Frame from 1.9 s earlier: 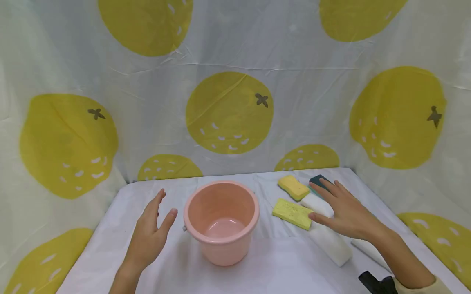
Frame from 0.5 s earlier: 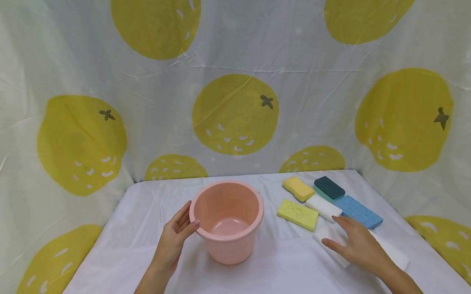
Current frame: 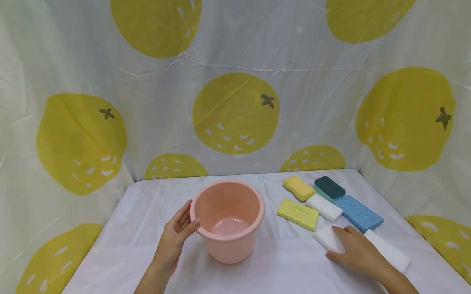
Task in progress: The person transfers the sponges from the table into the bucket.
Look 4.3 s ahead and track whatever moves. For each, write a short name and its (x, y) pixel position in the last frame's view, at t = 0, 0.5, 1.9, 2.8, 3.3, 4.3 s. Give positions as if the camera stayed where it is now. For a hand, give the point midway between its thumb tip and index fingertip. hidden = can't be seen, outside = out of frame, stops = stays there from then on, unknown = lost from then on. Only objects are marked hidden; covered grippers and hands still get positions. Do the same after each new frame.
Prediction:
white foam sponge: (335, 243) (334, 228) (283, 178) (236, 178) (223, 191) (221, 207)
right hand: (335, 243) (334, 228) (282, 180) (235, 181) (224, 194) (221, 210)

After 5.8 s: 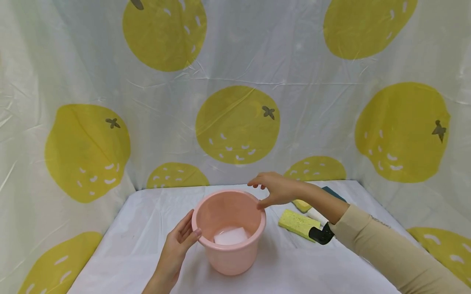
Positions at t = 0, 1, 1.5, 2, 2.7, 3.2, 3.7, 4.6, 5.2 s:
light yellow porous sponge: (299, 225) (299, 225) (299, 225) (299, 225) (298, 225) (299, 221) (300, 216) (291, 193) (267, 185)
right hand: (257, 198) (287, 209) (294, 219) (298, 222) (299, 225) (300, 222) (299, 216) (289, 194) (266, 185)

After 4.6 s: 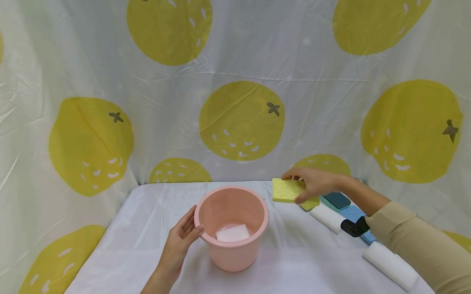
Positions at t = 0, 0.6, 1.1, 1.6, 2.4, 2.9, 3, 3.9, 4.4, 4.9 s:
light yellow porous sponge: (295, 192) (271, 183) (250, 188) (235, 198) (230, 207) (232, 227) (232, 235) stops
right hand: (293, 192) (270, 183) (250, 192) (234, 199) (229, 210) (228, 209) (229, 206) (249, 196) (266, 192) (282, 191)

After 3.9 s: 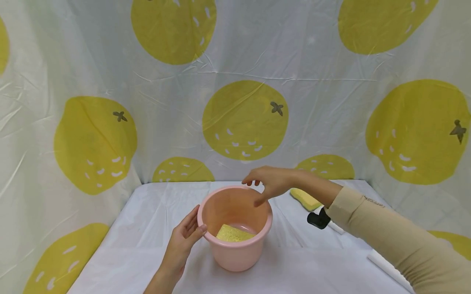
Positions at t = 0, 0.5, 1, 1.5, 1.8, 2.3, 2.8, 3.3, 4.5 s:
right hand: (253, 196) (269, 192) (286, 191) (305, 198) (312, 200) (328, 209) (346, 220) (366, 235) (390, 262)

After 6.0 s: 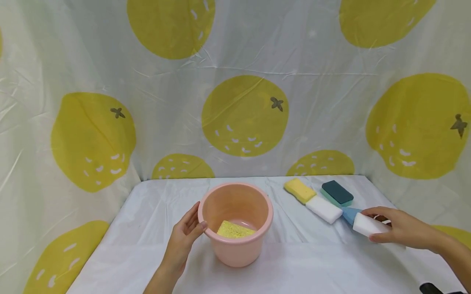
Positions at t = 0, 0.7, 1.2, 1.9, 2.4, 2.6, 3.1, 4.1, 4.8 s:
white foam sponge: (378, 231) (369, 218) (354, 211) (331, 197) (315, 190) (305, 188) (277, 186) (234, 206) (236, 224)
right hand: (372, 226) (363, 216) (346, 209) (324, 198) (307, 192) (298, 190) (271, 188) (226, 210) (230, 211)

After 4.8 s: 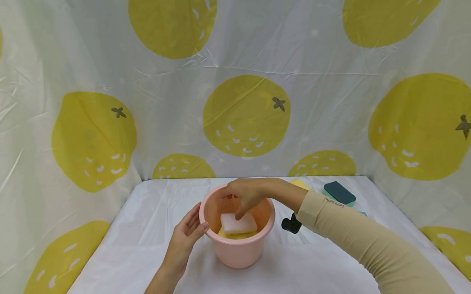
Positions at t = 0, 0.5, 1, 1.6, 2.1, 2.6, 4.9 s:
right hand: (231, 212) (239, 206) (250, 201) (272, 195) (298, 195) (320, 200) unknown

